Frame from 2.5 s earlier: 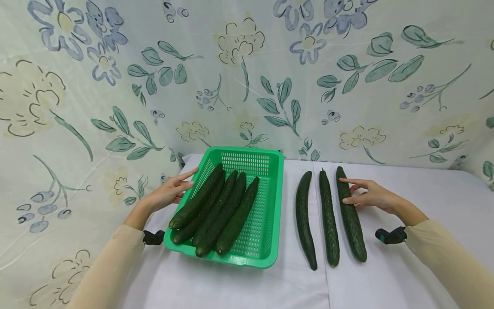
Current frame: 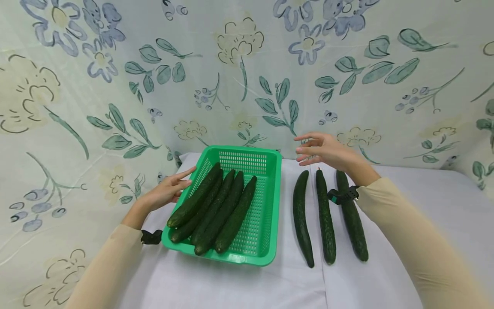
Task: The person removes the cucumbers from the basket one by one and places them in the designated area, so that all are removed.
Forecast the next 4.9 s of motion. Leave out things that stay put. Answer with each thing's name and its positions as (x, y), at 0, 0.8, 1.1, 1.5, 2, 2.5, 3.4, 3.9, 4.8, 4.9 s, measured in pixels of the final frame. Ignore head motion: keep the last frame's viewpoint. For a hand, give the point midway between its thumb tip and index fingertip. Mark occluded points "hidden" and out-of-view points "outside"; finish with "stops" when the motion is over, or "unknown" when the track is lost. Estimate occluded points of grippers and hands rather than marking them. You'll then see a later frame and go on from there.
right hand: (301, 145) (241, 148) (229, 154) (226, 166) (225, 171) (215, 171) (208, 176) (206, 177) stops

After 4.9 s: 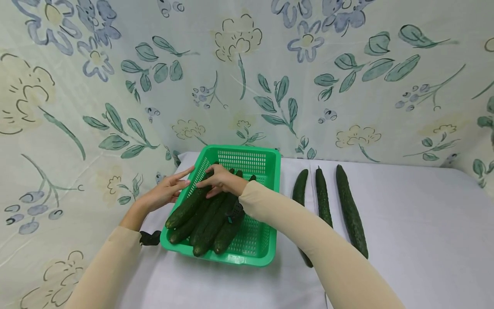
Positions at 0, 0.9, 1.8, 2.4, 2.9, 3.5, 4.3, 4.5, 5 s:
thick dark green cucumber: (194, 198) (195, 195) (210, 180) (242, 172) (272, 175) (305, 184) (352, 200) (362, 203) (372, 208)
right hand: (204, 178) (206, 175) (223, 158) (251, 148) (276, 149) (303, 157) (350, 169) (360, 173) (374, 181)

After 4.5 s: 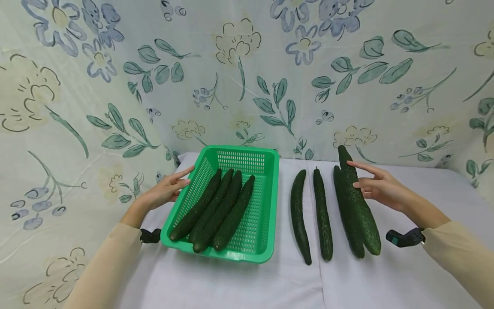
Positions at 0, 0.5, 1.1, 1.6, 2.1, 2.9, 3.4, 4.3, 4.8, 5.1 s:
thick dark green cucumber: (357, 201) (369, 206) (369, 209) (368, 211) (369, 213) (368, 209) (359, 202) stops
right hand: (356, 172) (370, 181) (369, 187) (367, 188) (365, 189) (366, 190) (370, 179) (329, 157) (292, 158) (270, 165)

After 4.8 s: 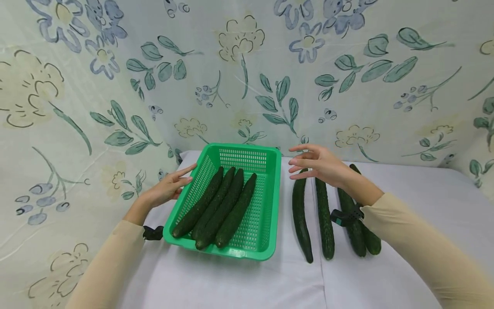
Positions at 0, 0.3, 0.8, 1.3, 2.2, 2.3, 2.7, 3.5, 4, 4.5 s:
long bumpy dark green cucumber: (239, 211) (239, 211) (239, 211) (239, 211) (238, 211) (238, 211) (237, 212) (236, 206) (236, 201) (248, 199)
right hand: (295, 157) (272, 164) (249, 179) (244, 188) (243, 196) (243, 196) (242, 198) (241, 191) (243, 185) (252, 179)

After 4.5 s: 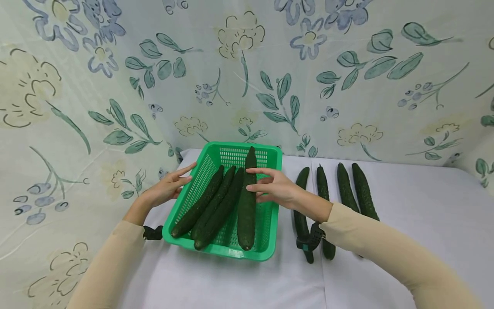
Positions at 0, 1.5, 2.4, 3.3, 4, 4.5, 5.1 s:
long bumpy dark green cucumber: (248, 199) (320, 197) (375, 197) (387, 208) (389, 211) (390, 212) (386, 210)
right hand: (252, 179) (320, 176) (377, 179) (390, 189) (389, 192) (390, 192) (385, 193)

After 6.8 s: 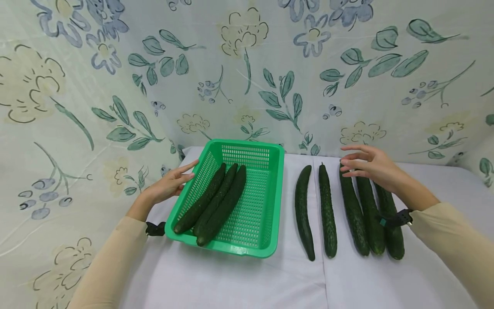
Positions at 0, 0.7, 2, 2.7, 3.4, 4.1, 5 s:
right hand: (347, 155) (298, 145) (245, 159) (235, 175) (235, 184) stops

